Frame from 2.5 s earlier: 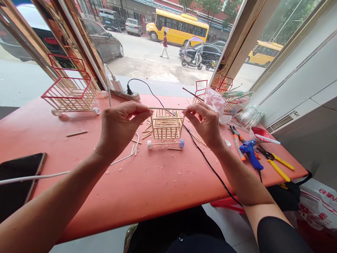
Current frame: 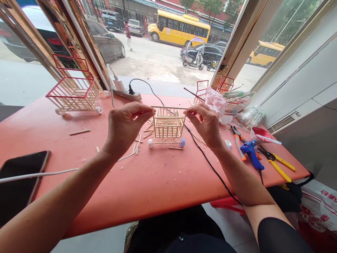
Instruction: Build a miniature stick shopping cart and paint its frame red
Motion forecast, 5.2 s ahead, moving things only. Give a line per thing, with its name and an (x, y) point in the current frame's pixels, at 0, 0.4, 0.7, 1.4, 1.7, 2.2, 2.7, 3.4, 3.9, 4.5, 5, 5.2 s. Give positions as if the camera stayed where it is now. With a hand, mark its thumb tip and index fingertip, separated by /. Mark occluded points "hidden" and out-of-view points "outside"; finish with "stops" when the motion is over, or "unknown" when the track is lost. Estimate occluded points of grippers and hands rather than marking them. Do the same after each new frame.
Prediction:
left hand: (153, 112)/(154, 114) (151, 111)/(152, 110) (152, 113)/(152, 115) (153, 113)/(153, 115) (154, 113)/(153, 114) (153, 113)/(153, 115) (153, 112)/(154, 114) (143, 102)/(147, 111) (139, 106)/(145, 105) (137, 100)/(137, 116) (133, 96)/(136, 113) (135, 97)/(138, 112)
right hand: (186, 112)/(185, 116) (186, 112)/(185, 116) (185, 112)/(185, 116) (186, 112)/(185, 117) (185, 112)/(185, 116) (186, 112)/(185, 116) (186, 113)/(185, 116) (196, 106)/(190, 111) (197, 105)/(199, 121) (197, 105)/(197, 121) (194, 107)/(196, 121) (193, 107)/(194, 122)

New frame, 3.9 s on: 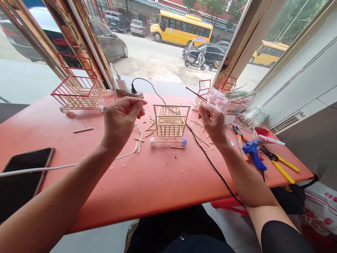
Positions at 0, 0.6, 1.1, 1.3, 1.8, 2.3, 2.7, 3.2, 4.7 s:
left hand: (141, 105)/(147, 104) (139, 99)/(139, 115) (136, 94)/(139, 111) (137, 96)/(140, 111) (145, 106)/(145, 110) (142, 105)/(142, 108) stops
right hand: (200, 104)/(201, 120) (199, 104)/(199, 120) (196, 106)/(198, 121) (195, 107)/(196, 121) (192, 109)/(195, 121) (193, 115)/(193, 117) (192, 115)/(194, 118) (196, 111)/(200, 118) (203, 102)/(207, 117)

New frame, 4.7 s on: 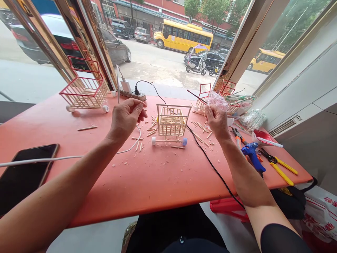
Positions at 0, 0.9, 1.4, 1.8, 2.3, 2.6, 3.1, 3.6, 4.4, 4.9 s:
left hand: (145, 105)/(146, 108) (145, 105)/(145, 108) (144, 105)/(145, 108) (144, 105)/(145, 107) (147, 106)/(149, 108) (155, 111)/(155, 110) (154, 110)/(157, 112) (155, 111)/(156, 111) (156, 112)/(158, 114) (153, 111)/(157, 116)
right hand: (204, 104)/(207, 118) (198, 109)/(204, 114) (198, 108)/(210, 112) (200, 108)/(202, 112) (198, 107)/(200, 112) (196, 109)/(197, 112) (192, 112)/(191, 111) (192, 113)/(190, 111) (193, 113)/(190, 112) (194, 112)/(193, 114)

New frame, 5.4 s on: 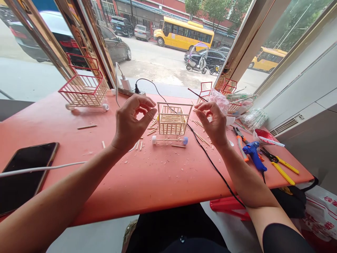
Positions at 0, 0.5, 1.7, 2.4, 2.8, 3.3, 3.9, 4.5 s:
left hand: (156, 109)/(154, 110) (155, 111)/(164, 113) (156, 110)/(164, 113) (155, 111)/(164, 113) (155, 111)/(163, 113) (155, 111)/(163, 114) (155, 111)/(162, 114) (154, 112)/(156, 114)
right hand: (197, 110)/(198, 111) (194, 112)/(189, 114) stops

